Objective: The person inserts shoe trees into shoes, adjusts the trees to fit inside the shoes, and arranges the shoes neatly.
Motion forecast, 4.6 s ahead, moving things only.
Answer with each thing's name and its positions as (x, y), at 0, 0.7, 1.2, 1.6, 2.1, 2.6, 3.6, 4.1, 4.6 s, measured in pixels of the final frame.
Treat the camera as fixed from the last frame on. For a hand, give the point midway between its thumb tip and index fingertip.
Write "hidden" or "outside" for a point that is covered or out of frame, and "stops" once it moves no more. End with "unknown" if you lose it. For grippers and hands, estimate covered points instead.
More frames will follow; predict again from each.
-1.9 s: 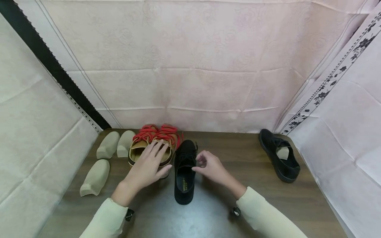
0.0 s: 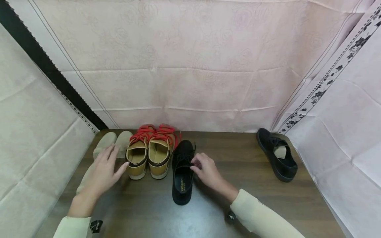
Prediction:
beige foam shoe tree: (86, 178) (86, 178) (86, 178) (93, 178) (93, 178) (94, 178) (95, 178) (96, 174) (98, 166)
left hand: (122, 154) (101, 163) (94, 170) (91, 174) (93, 179) (92, 180) (92, 180) (90, 178) (92, 171)

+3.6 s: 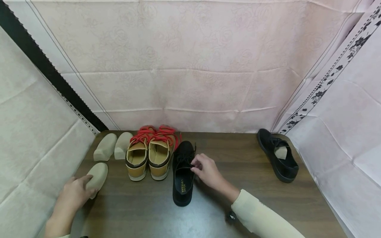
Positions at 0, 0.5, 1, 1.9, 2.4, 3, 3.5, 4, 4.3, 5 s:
beige foam shoe tree: (95, 180) (96, 175) (98, 168) (109, 155) (122, 150) (137, 150) (148, 153) (159, 161) (163, 164) (168, 175)
left hand: (92, 182) (90, 180) (92, 173) (104, 161) (116, 157) (130, 156) (141, 158) (152, 163) (156, 167) (161, 176)

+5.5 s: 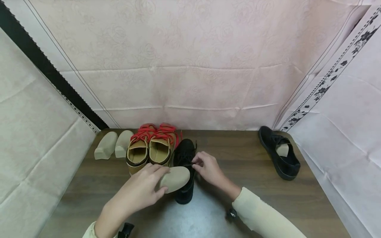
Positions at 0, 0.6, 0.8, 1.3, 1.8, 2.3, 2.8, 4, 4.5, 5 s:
beige foam shoe tree: (173, 180) (179, 181) (180, 181) (183, 179) (185, 179) (185, 180) (185, 179) (186, 177) stops
left hand: (168, 179) (174, 180) (176, 179) (176, 181) (185, 185) (183, 181) (186, 177) (188, 172) stops

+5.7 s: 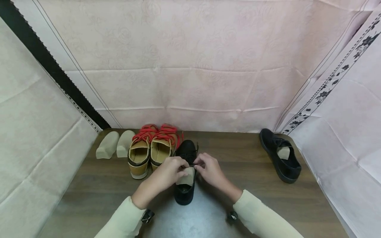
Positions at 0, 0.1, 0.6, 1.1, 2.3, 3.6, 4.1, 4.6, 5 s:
left hand: (188, 172) (188, 171) (187, 171) (188, 170) (187, 166) (187, 163) stops

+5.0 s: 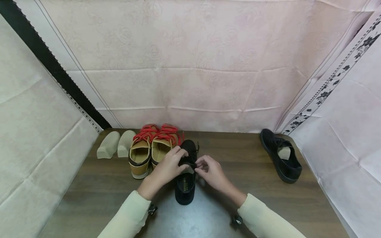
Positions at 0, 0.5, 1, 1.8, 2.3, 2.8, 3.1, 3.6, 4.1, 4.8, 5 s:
black lace-up shoe: (186, 173) (186, 172) (186, 172) (186, 172) (190, 172) (197, 171) (201, 170) (208, 170) (216, 169) (228, 167) (231, 167)
beige foam shoe tree: (188, 169) (263, 161) stops
left hand: (187, 162) (179, 158) (174, 157) (170, 159) (171, 159) (178, 160) (183, 161) (187, 163) (195, 166) (200, 166) (201, 166)
right hand: (194, 167) (189, 184) (185, 194) (186, 194) (192, 193) (200, 192) (205, 191) (212, 191) (222, 190) (234, 187) (237, 187)

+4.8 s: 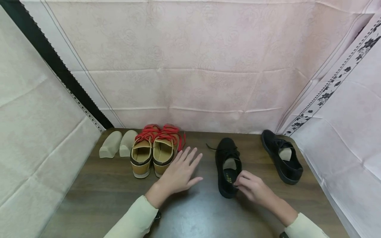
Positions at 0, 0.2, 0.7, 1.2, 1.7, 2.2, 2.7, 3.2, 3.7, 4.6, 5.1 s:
black lace-up shoe: (229, 167) (232, 167) (240, 165) (247, 164) (253, 161) (256, 160) (260, 158) (262, 158) stops
right hand: (234, 187) (238, 187) (248, 183) (256, 180) (263, 178) (267, 175) (271, 173) (276, 172) (280, 172) stops

